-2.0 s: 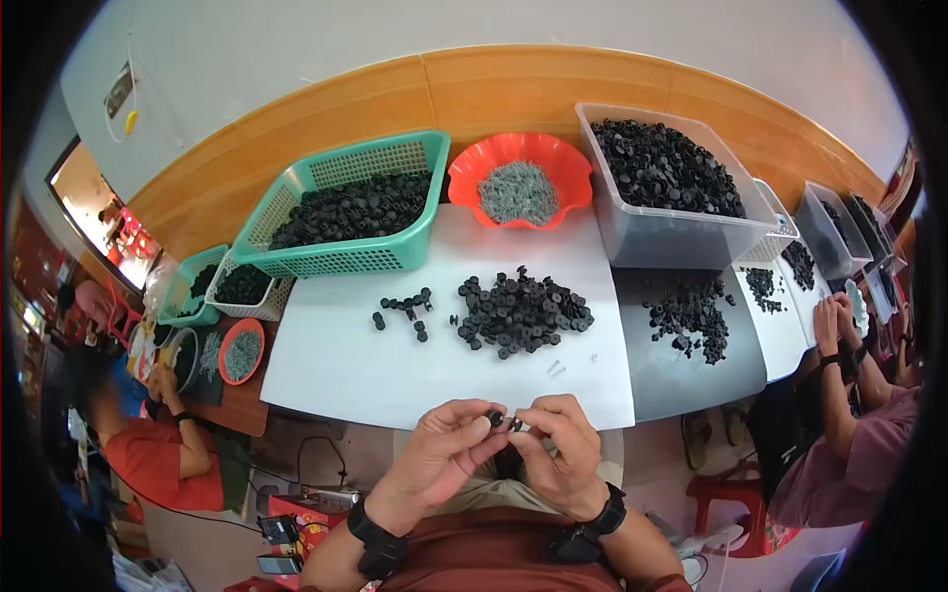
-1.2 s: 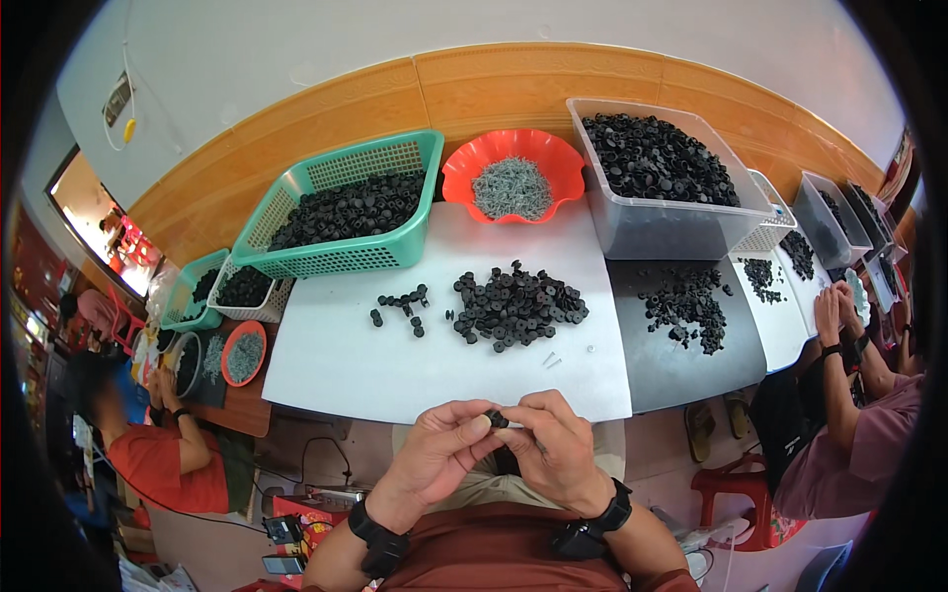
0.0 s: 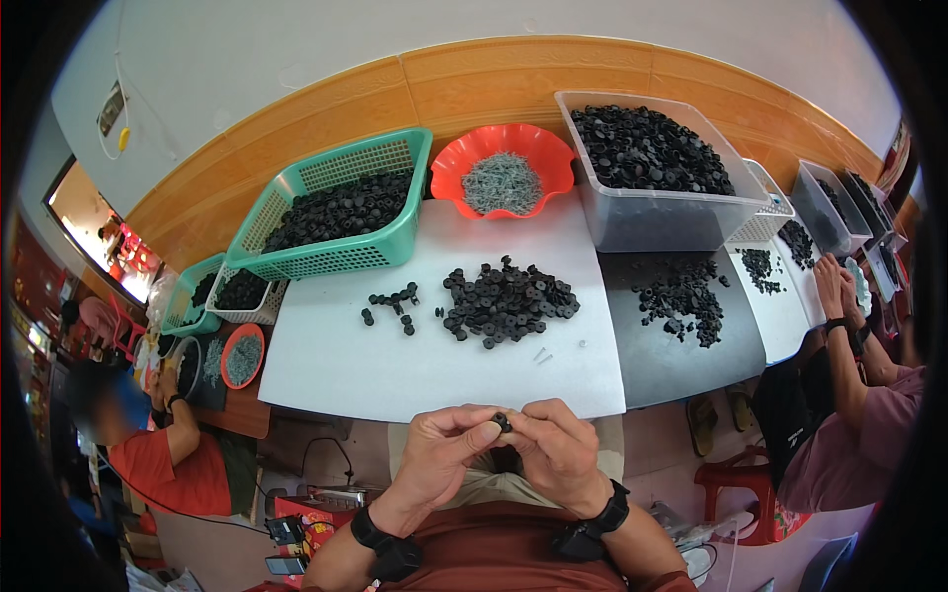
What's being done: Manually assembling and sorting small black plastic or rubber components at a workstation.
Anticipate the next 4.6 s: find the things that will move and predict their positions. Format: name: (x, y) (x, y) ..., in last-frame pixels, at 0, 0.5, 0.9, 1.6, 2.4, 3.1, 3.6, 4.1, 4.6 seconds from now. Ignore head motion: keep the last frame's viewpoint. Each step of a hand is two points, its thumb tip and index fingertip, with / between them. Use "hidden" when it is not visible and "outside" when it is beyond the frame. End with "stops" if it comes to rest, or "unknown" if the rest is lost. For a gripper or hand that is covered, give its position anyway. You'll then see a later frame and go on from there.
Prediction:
black round plastic cap: (501, 422) (504, 419) (508, 421) (523, 440) (427, 379) (364, 332) hidden hidden hidden
small black disc with gray pin: (505, 425) (510, 423) (513, 426) (526, 441) hidden hidden hidden hidden hidden
left hand: (490, 428)/(502, 412) (491, 425)/(500, 412) (498, 428)/(507, 409) (514, 447)/(524, 429) (503, 461)/(500, 441) (365, 339)/(359, 330) (345, 285)/(341, 272) (396, 327)/(397, 314) (420, 306)/(421, 297)
right hand: (504, 432)/(509, 414) (519, 426)/(514, 409) (522, 429)/(519, 410) (527, 443)/(532, 433) (511, 469)/(507, 452) (546, 439)/(551, 425) (567, 416)/(570, 406) stops

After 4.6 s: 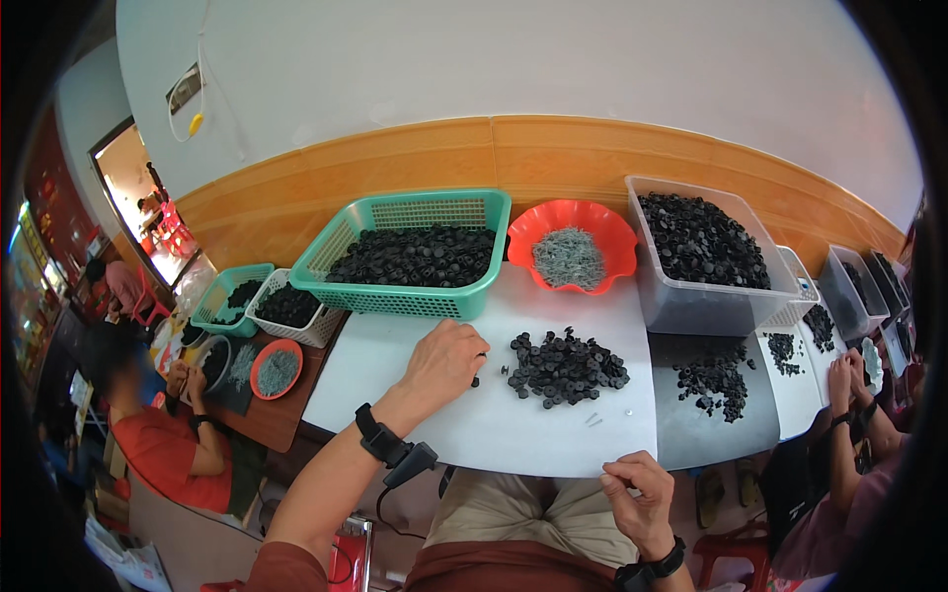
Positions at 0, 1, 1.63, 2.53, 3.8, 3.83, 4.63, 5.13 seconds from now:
small black disc: (435, 367) (435, 367) (436, 371) (504, 433) (540, 446) (542, 446) (560, 458) (562, 460)
small gray plastic pin: (595, 422) (595, 422) (595, 422) (595, 422) (592, 433) (591, 435) (569, 460) (572, 460)
left hand: (481, 359)/(483, 350) (422, 356)/(428, 347) (433, 381)/(435, 370) (499, 442)/(503, 429) (539, 458)/(541, 442) (540, 459)/(542, 442) (551, 470)/(554, 448) (558, 474)/(563, 453)
right hand: (602, 477)/(606, 468) (609, 479)/(613, 471) (609, 481)/(612, 471) (607, 428)/(612, 416) (602, 443)/(604, 435) (599, 448)/(602, 438) (575, 465)/(585, 455) (572, 460)/(581, 452)

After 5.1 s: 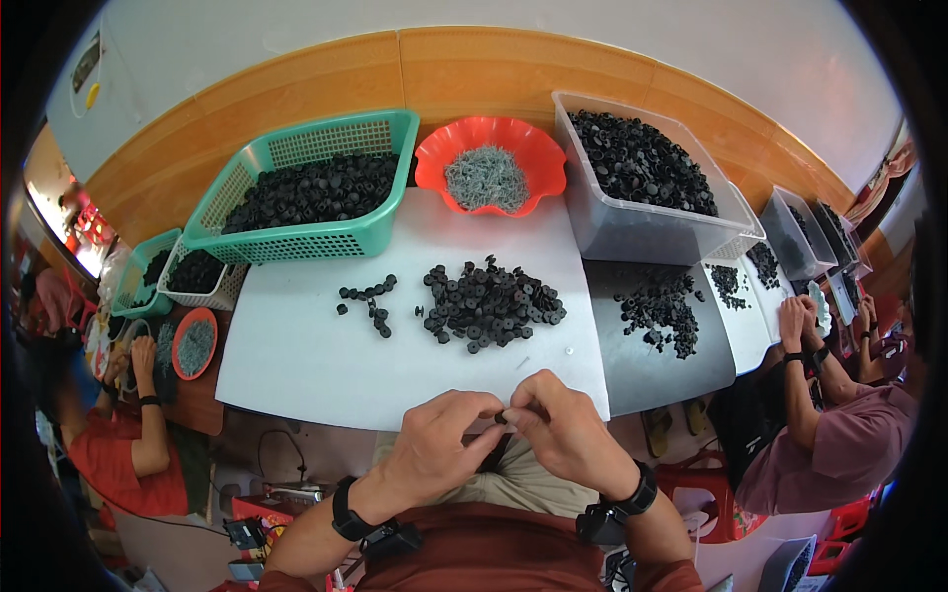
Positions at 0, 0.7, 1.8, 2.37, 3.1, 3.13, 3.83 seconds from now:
small black disc: (501, 417) (504, 417) (517, 417) (522, 410) (566, 379) (566, 378) (555, 385)
left hand: (498, 430)/(501, 407) (502, 427)/(506, 407) (496, 411)/(508, 400) (504, 406)/(507, 396) (607, 231)/(608, 213) (619, 218)/(621, 200) (629, 192)/(634, 184)
right hand: (512, 414)/(521, 403) (514, 428)/(500, 401) (505, 429)/(516, 404) (513, 418)/(529, 400) (568, 386)/(562, 372) (567, 386)/(560, 373) (557, 393)/(548, 379)

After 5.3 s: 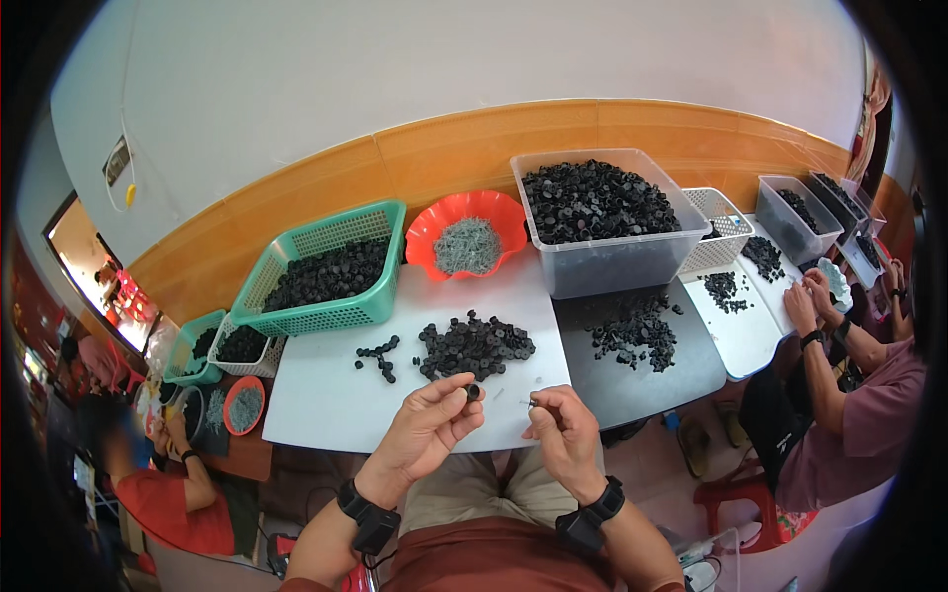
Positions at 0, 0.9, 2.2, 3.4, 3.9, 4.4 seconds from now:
black round plastic cap: (472, 392) (480, 423) (494, 431) (499, 434) stops
small black disc: (533, 403) (493, 425) (499, 434) (503, 436) stops
small gray plastic pin: (526, 403) (489, 429) hidden hidden hidden hidden
left hand: (454, 393)/(468, 375) (462, 422)/(480, 405) (479, 431)/(496, 416) (486, 436)/(499, 421) stops
right hand: (534, 409)/(531, 400) (495, 433)/(496, 416) (499, 440)/(499, 423) (502, 441)/(504, 425) stops

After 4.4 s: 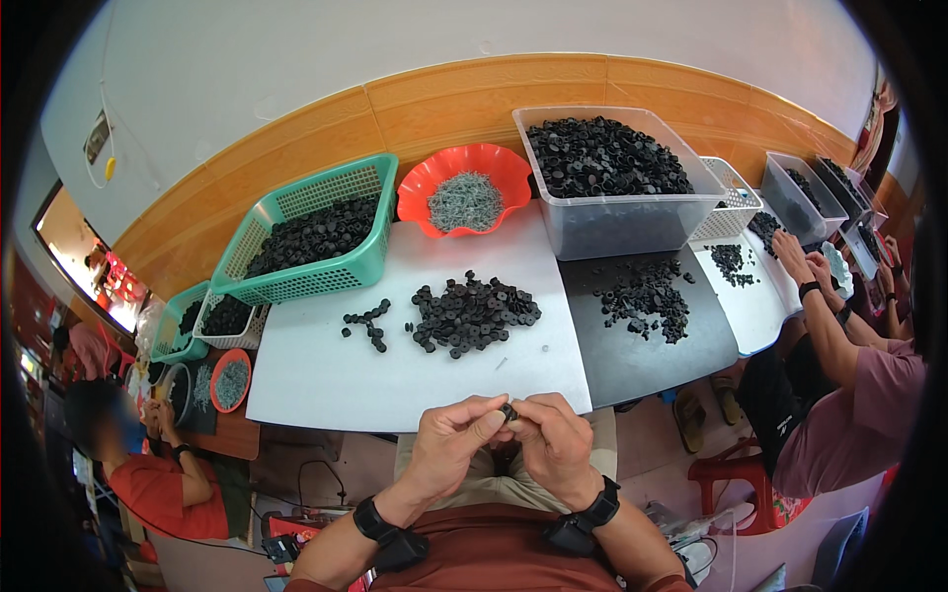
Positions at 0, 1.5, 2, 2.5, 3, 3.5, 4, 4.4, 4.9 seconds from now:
black round plastic cap: (508, 411) hidden (479, 457) (465, 453) (426, 410) hidden hidden hidden hidden
left hand: (495, 415)/(508, 396) (487, 460)/(484, 432) (474, 464)/(472, 444) (463, 463)/(458, 444) (426, 421)/(422, 405) (285, 261)/(282, 254) (429, 265)/(428, 251) (581, 196)/(581, 184) (580, 198)/(590, 186)
right hand: (512, 416)/(515, 400) (497, 469)/(487, 446) (515, 399)/(517, 387) (507, 366)/(516, 361) (517, 370)/(517, 365) (522, 370)/(521, 365) (509, 372)/(510, 367) (499, 377)/(498, 371) (492, 379)/(491, 374)

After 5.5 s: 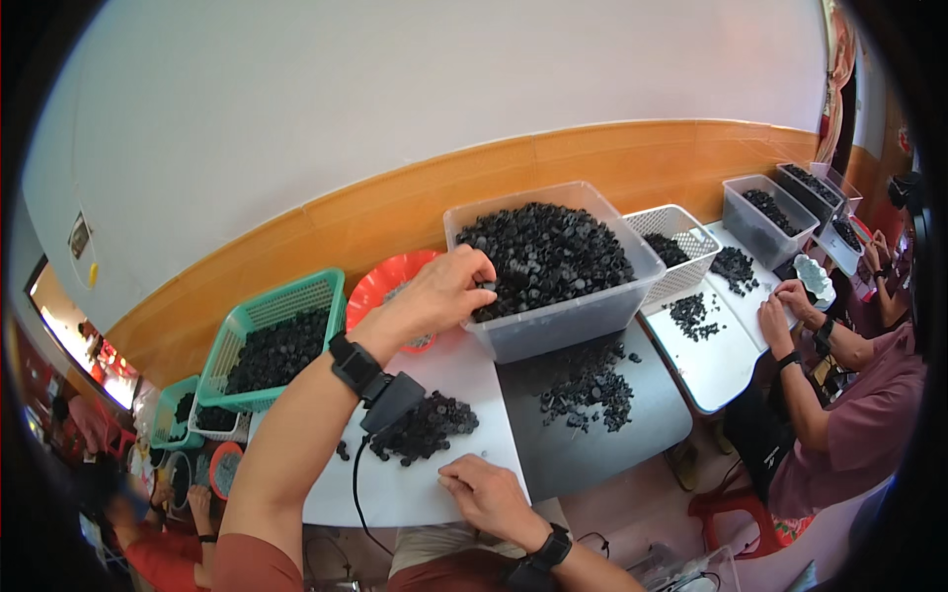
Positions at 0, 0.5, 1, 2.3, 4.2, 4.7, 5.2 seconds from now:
small gray plastic pin: hidden (453, 469) (458, 469) (447, 487) (452, 496) (437, 496) (449, 486)
black round plastic cap: (486, 286) (440, 390) (401, 477) stops
small black disc: hidden hidden hidden (439, 487) (447, 492) (446, 497) (458, 484)
left hand: (488, 297)/(485, 281) (412, 454)/(411, 431) (420, 478)/(409, 460) (440, 493)/(430, 477) (435, 494)/(443, 480) (429, 500)/(436, 486) (408, 481)/(405, 467)
right hand: (446, 481)/(445, 474) (458, 474)/(455, 465) (462, 468)/(462, 463) (455, 489)/(448, 482) (446, 502)/(441, 487) (446, 499)/(445, 488) (457, 489)/(457, 480)

